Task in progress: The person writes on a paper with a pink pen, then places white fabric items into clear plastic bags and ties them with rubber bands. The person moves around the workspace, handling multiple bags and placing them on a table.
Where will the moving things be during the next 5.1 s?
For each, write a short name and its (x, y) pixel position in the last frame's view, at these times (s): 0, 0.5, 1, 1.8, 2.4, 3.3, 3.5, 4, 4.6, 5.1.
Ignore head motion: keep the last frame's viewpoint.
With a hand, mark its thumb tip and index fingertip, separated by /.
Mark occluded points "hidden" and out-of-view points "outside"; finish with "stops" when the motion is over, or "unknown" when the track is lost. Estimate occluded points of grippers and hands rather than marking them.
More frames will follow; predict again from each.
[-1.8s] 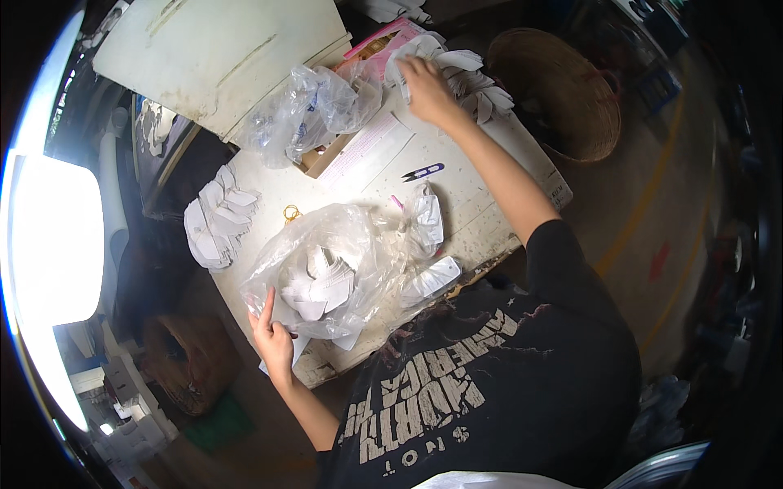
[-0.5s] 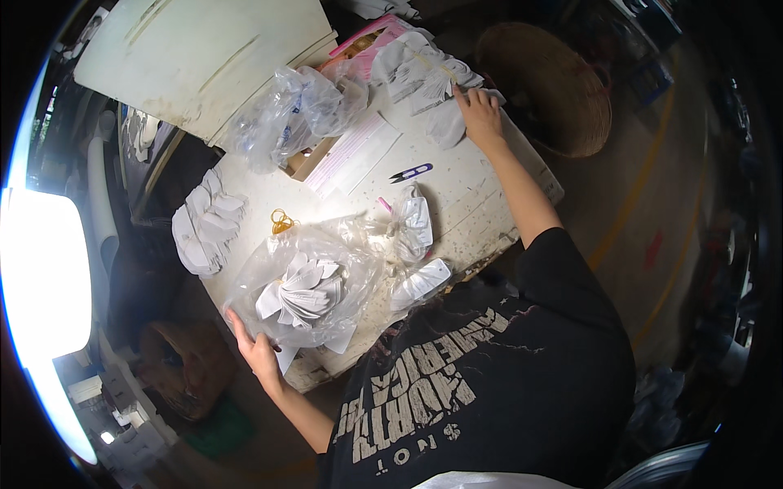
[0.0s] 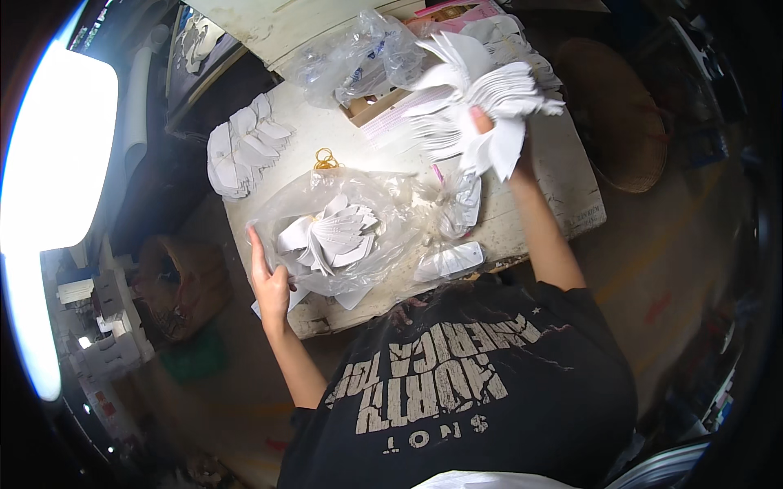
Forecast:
large clear bag of white fabric pieces: (328, 232) (312, 245) (313, 217) (329, 210) (328, 214) (332, 206) (332, 205) (333, 203) (315, 234) (303, 238)
bundle of white fabric pieces: (480, 104) (336, 242) (336, 242) hidden hidden hidden hidden hidden hidden hidden
bundle of white fabric pieces: (529, 64) (529, 64) (529, 64) (508, 71) (520, 63) (341, 217) (341, 217) (341, 217) hidden hidden
bundle of white fabric pieces: (492, 34) (492, 34) (492, 34) (492, 34) (492, 34) (492, 34) (492, 34) (498, 43) (307, 143) (243, 246)
left hand: (282, 270)/(250, 224) (241, 287)/(206, 234) (244, 281)/(216, 211) (248, 290)/(218, 219) (260, 280)/(228, 212) (256, 285)/(222, 224) (254, 281)/(222, 221) (258, 276)/(226, 216) (278, 270)/(244, 209) (262, 293)/(226, 243)
right hand: (462, 127)/(471, 103) (405, 223)/(389, 202) (389, 205)/(393, 189) (516, 86)/(517, 52) (516, 64)/(536, 49) (461, 76)/(452, 32) (505, 78)/(473, 26) (505, 70)/(489, 39) (417, 172)/(420, 66) (330, 218)/(306, 159)

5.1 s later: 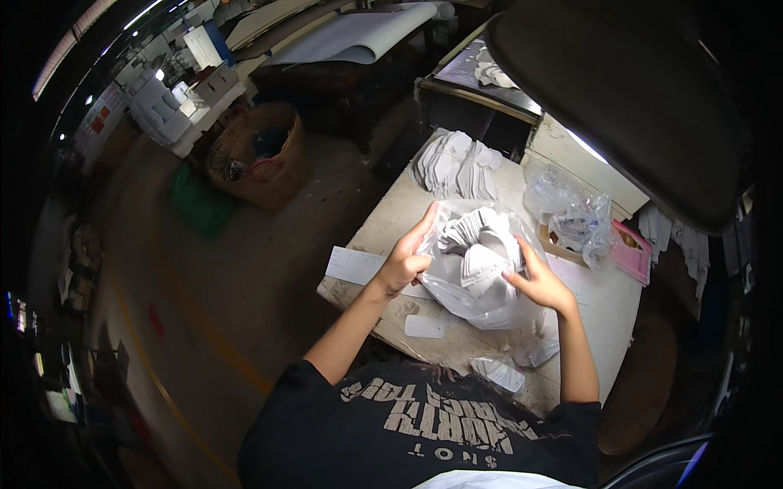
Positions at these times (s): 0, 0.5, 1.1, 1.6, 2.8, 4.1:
large clear bag of white fabric pieces: (480, 269) (485, 228) (445, 227) (423, 236) (413, 259) (438, 261)
small white tag: hidden (431, 306) (448, 310) (468, 326) hidden hidden
left hand: (426, 264)/(435, 208) (411, 199)/(432, 156) (377, 239)/(400, 187) (352, 251)/(380, 200) (377, 333)/(426, 283) (381, 254)/(384, 241)
right hand: (501, 278)/(517, 232) (590, 269)/(578, 262) (459, 321)/(470, 305) (486, 331)/(497, 327) (463, 273)/(455, 230) (513, 300)/(520, 296)

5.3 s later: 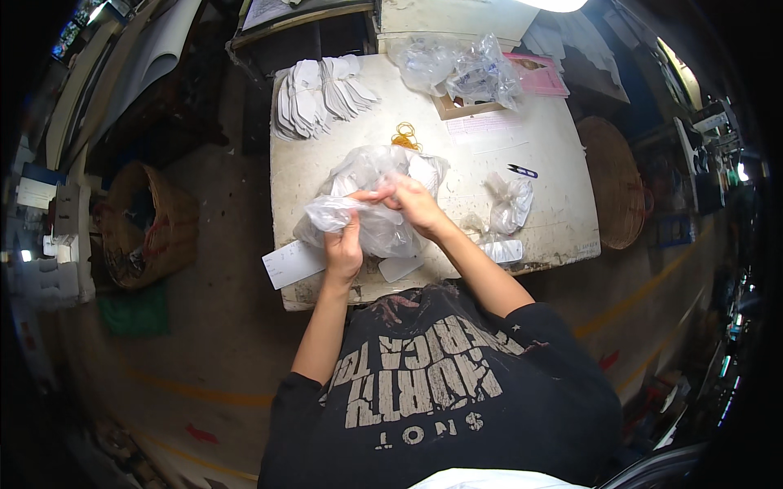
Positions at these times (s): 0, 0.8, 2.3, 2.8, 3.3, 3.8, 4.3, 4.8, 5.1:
large clear bag of white fabric pieces: (373, 202) (375, 201) (376, 196) (389, 192) (387, 191) (382, 193) (377, 195) (384, 192) (386, 192)
left hand: (353, 207)/(372, 198) (368, 218)/(342, 165) (331, 155)/(332, 167) (372, 217)/(380, 220) (376, 206)/(381, 192) (378, 215)/(378, 207) (376, 212)/(371, 208) (376, 210)/(376, 195) (368, 204)/(367, 188)
right hand: (388, 185)/(380, 188) (382, 204)/(369, 207) (408, 248)/(393, 238) (378, 211)/(370, 180) (371, 227)/(374, 223) (387, 202)/(375, 210) (387, 212)/(394, 201) (392, 205)/(400, 201) (387, 210)/(394, 207)

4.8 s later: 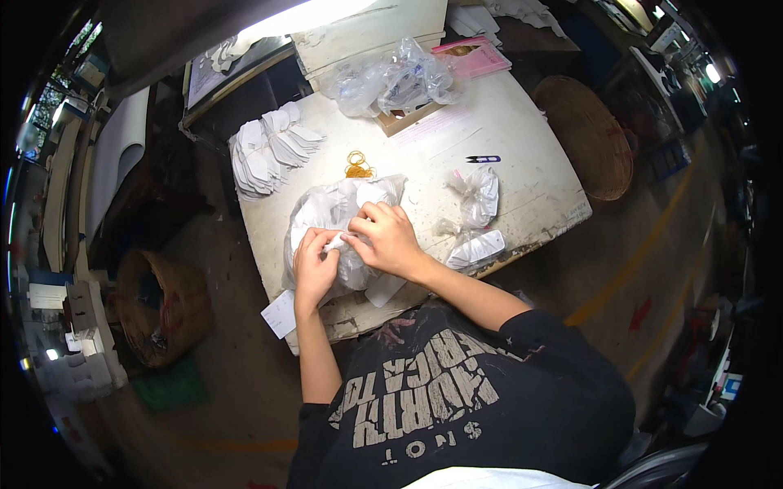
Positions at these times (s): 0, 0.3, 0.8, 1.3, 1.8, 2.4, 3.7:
large clear bag of white fabric pieces: (340, 227) (343, 227) (341, 226) (337, 231) (329, 240) (329, 240) hidden
crumpled clear plastic bag: (357, 88) (357, 88) (357, 88) (352, 87) (348, 180) (422, 136) hidden
clear plastic bag with blue print: (414, 78) (414, 78) (414, 78) (414, 78) (414, 78) (414, 78) (363, 219)
left hand: (340, 245)/(336, 232) (333, 242)/(327, 228) (309, 228)/(325, 233) (308, 238)/(286, 228) (368, 212)/(365, 193) (375, 203)/(362, 186) (420, 255)/(424, 210)
right hand: (350, 238)/(356, 232) (347, 244)/(352, 240) (354, 258)/(362, 255) (368, 117)/(361, 106) (378, 210)/(367, 174) (417, 161)/(401, 146) (406, 199)/(382, 198)

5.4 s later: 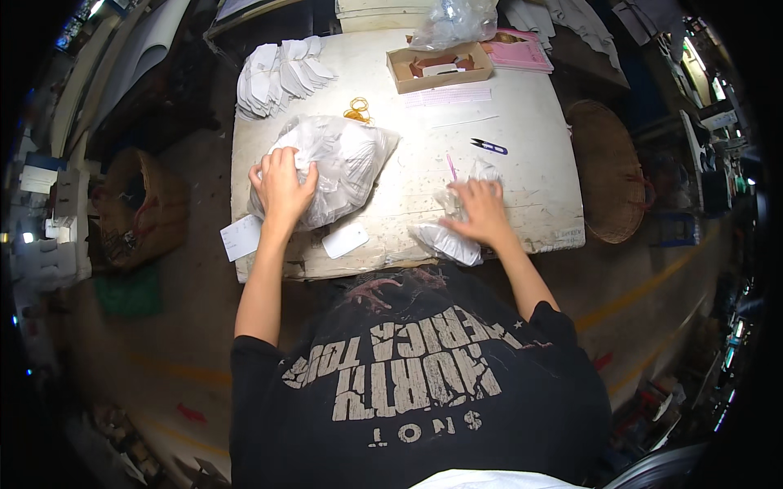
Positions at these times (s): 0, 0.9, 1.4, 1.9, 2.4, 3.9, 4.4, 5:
large clear bag of white fabric pieces: (328, 169) (213, 358) hidden hidden hidden (137, 125) (272, 137) (284, 125)
pair of small clear bags of white tags: (460, 222) (187, 330) (116, 441) (131, 320) (148, 306) (295, 171) hidden hidden
long white paper strip with writing: (242, 237) (242, 237) hidden hidden hidden (271, 240) (307, 255) outside
left hand: (314, 164)/(294, 153) (226, 375)/(219, 377) (263, 388)/(262, 389) (227, 385)/(231, 387) (174, 365)/(174, 363) (133, 97)/(128, 91) (260, 127)/(277, 107) outside
right hand: (445, 218)/(453, 191) (180, 336)/(158, 326) (116, 441)/(109, 456) (115, 324)/(115, 326) (127, 297)/(128, 289) (281, 227)/(301, 254) (291, 259)/(306, 259) outside

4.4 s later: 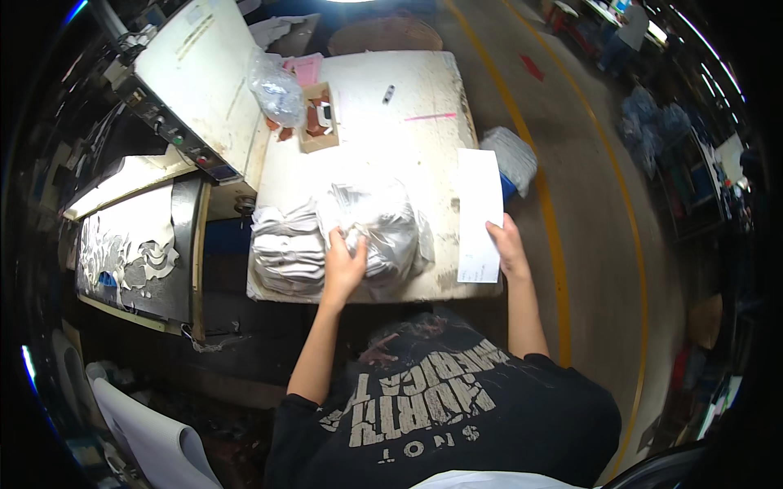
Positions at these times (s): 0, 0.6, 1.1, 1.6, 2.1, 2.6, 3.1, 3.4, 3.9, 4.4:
large clear bag of white fabric pieces: (373, 235) (365, 220) (365, 220) (365, 220) (365, 220) (365, 220) (365, 220) (372, 221) (371, 221) (381, 150)
pair of small clear bags of white tags: hidden hidden hidden hidden hidden hidden hidden (427, 265) (449, 229) (469, 235)
long white paper strip with writing: (480, 215) (212, 155) (147, 135) (161, 100) (163, 86) (158, 77) (144, 68) stops
left hand: (365, 237)/(343, 228) (192, 204)/(170, 184) (113, 161)/(113, 142) (129, 110)/(134, 93) (130, 89)/(135, 71) (123, 80)/(127, 65) (213, 158)/(218, 147) (362, 257)/(369, 213) (354, 185)/(347, 163) (350, 108)/(350, 106)
right hand: (485, 223)/(484, 214) (268, 122)/(270, 107) (150, 49)/(151, 39) (151, 36)/(158, 27) (150, 36)/(156, 29) (148, 40)/(156, 29) (388, 200)/(400, 193) (422, 260)/(436, 260) (459, 240)/(462, 234) (493, 218)/(473, 210)

